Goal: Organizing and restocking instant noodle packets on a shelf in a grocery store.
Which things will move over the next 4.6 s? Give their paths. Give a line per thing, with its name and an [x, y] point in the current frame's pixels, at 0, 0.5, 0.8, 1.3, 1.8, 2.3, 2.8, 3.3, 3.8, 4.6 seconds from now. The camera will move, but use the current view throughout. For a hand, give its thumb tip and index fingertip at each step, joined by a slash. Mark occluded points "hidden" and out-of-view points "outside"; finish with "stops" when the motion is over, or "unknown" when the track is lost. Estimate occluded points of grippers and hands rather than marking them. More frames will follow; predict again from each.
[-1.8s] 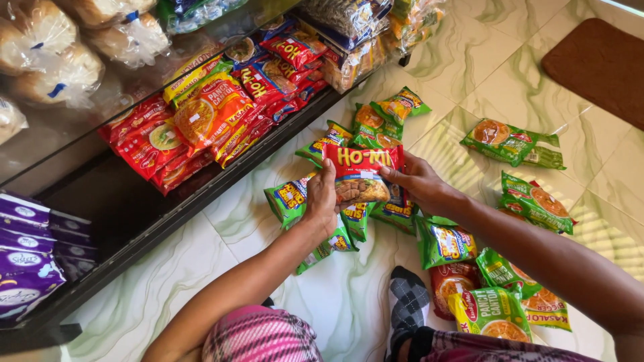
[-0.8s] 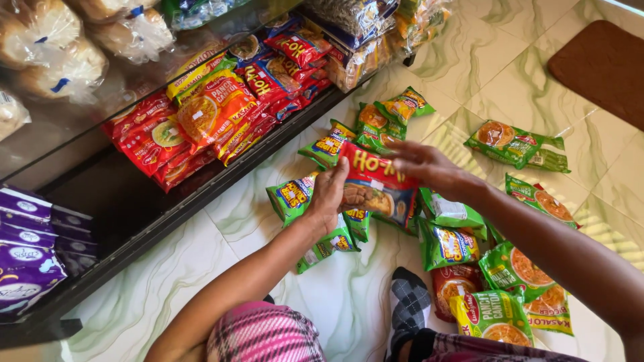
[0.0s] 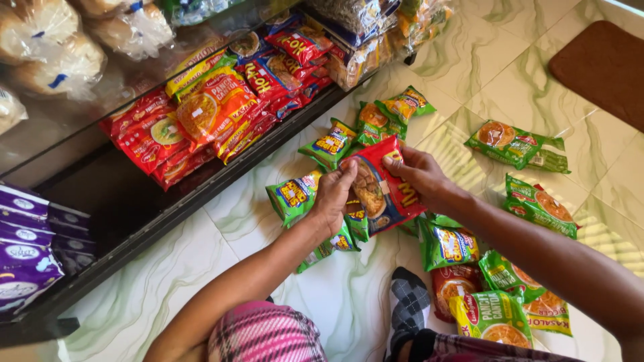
red Ho-Mi noodle packet: [383, 186] [380, 185] [379, 183] [379, 185] [384, 184] [378, 176] [381, 152] [374, 134] [390, 126] [327, 133]
left hand: [355, 161]/[366, 171] [341, 157]/[358, 161] [341, 155]/[359, 159] [351, 156]/[365, 164] [346, 153]/[365, 159] [365, 160]/[369, 158] [380, 162]/[369, 147] [387, 160]/[377, 134] [409, 177]/[392, 125] [324, 185]/[308, 128]
right hand: [386, 160]/[378, 157] [389, 151]/[377, 152] [385, 151]/[377, 154] [374, 159]/[369, 157] [388, 144]/[376, 151] [396, 136]/[388, 148] [393, 140]/[387, 146] [389, 128]/[385, 139] [430, 124]/[411, 135] [348, 128]/[340, 137]

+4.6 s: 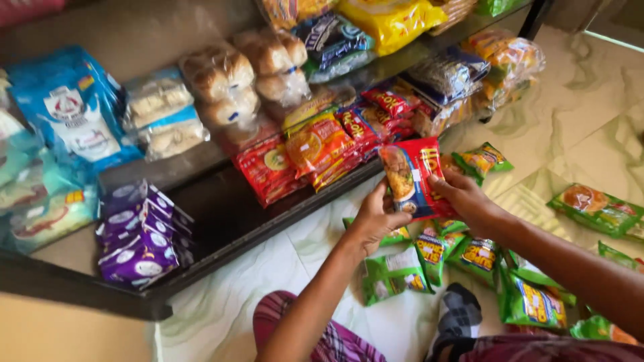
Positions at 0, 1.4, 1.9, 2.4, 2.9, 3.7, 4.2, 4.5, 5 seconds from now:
red Ho-Mi noodle packet: [415, 179] [391, 178] [383, 201] [382, 207] [393, 217] [388, 220] [380, 205] [383, 200] [369, 155]
left hand: [410, 217]/[400, 174] [396, 207]/[379, 178] [380, 220]/[374, 202] [378, 223]/[373, 205] [383, 234]/[380, 215] [386, 233]/[384, 222] [379, 226]/[371, 206] [382, 222]/[369, 204] [370, 180]/[355, 161]
right hand: [432, 177]/[424, 183] [397, 193]/[399, 176] [393, 211]/[390, 207] [402, 208]/[390, 211] [402, 200]/[398, 192] [403, 197]/[397, 197] [393, 219]/[392, 211] [399, 212]/[404, 205] [392, 171]/[395, 162]

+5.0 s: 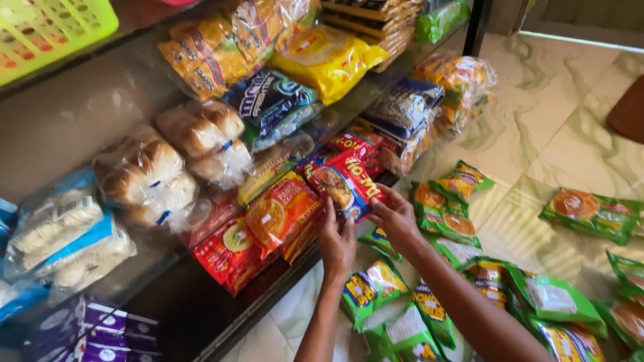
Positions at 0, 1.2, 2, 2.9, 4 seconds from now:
red Ho-Mi noodle packet: [344, 185] [334, 154] [330, 153] [329, 148] [339, 143]
green Pancit Canton noodle packet: [587, 213] [587, 213] [587, 213] [587, 213] [578, 179]
left hand: [351, 217]/[329, 197] [350, 175]/[314, 159] [353, 174]/[319, 158] [354, 167]/[324, 150] [540, 212]/[522, 176]
right hand: [374, 199]/[375, 186] [345, 160]/[347, 146] [345, 157]/[349, 146] [355, 161]/[362, 146] [604, 178]/[615, 177]

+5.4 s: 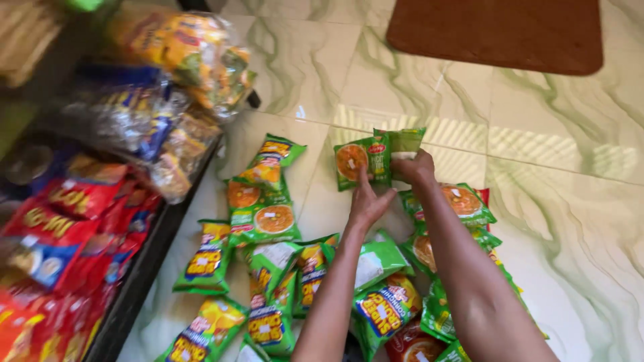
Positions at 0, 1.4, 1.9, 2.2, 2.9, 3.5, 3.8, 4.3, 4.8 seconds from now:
green Pancit Canton noodle packet: [363, 161] outside outside outside outside outside outside outside outside
left hand: [394, 192]/[363, 164] outside/[206, 346] outside/[192, 361] outside outside outside outside outside outside
right hand: [392, 161]/[395, 154] outside/[183, 353] outside [217, 359]/[220, 328] [236, 330]/[233, 326] outside outside [258, 332]/[249, 336] [247, 356]/[229, 358]

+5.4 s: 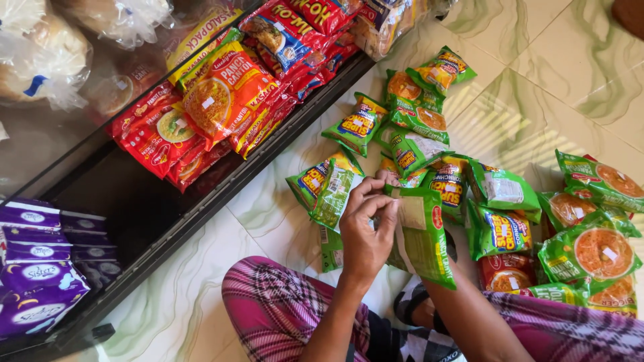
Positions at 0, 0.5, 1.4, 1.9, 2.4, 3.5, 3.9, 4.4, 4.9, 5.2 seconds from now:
green Pancit Canton noodle packet: [423, 234] [375, 202] [362, 196] [358, 207] [355, 211] [352, 208] [352, 205] [346, 191] [348, 186] [344, 185]
left hand: [396, 202]/[392, 201] [345, 197]/[345, 196] [374, 193]/[342, 175] [355, 191]/[349, 181] [337, 187]/[343, 193] [312, 181]/[333, 178] [287, 181]/[322, 168] [316, 180]/[322, 178] [348, 193]/[344, 178] [337, 187]/[338, 175]
right hand: [395, 186]/[387, 187] [396, 163]/[396, 166] [381, 167]/[382, 169] [377, 167]/[377, 167] [358, 196]/[364, 156] [365, 168]/[355, 173] [387, 154]/[370, 163] [363, 180]/[356, 170] [351, 184]/[354, 167] [360, 173]/[355, 167]

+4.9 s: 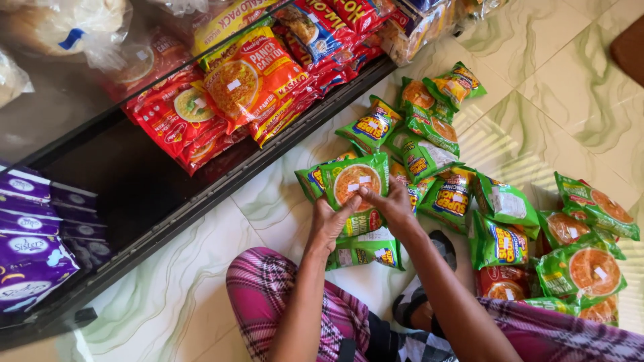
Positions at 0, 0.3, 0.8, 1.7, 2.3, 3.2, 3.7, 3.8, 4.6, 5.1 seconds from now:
green Pancit Canton noodle packet: [357, 192] [354, 191] [342, 182] [342, 176] [341, 175] [345, 174] [355, 175] [362, 179] [366, 209] [364, 210]
left hand: [359, 198]/[355, 184] [348, 191]/[348, 180] [339, 186]/[338, 175] [358, 208]/[339, 181] [352, 210]/[325, 171] [363, 209]/[327, 172] [368, 215]/[338, 178] [363, 206]/[352, 180] [336, 190]/[340, 201] [328, 187]/[336, 196]
right hand: [361, 190]/[364, 175] [371, 180]/[365, 174] [358, 198]/[366, 175] [377, 187]/[374, 183] [381, 187]/[378, 183] [379, 191]/[385, 176] [396, 184]/[393, 176] [403, 179]/[400, 172] [402, 178]/[397, 184] [403, 176]/[400, 190]

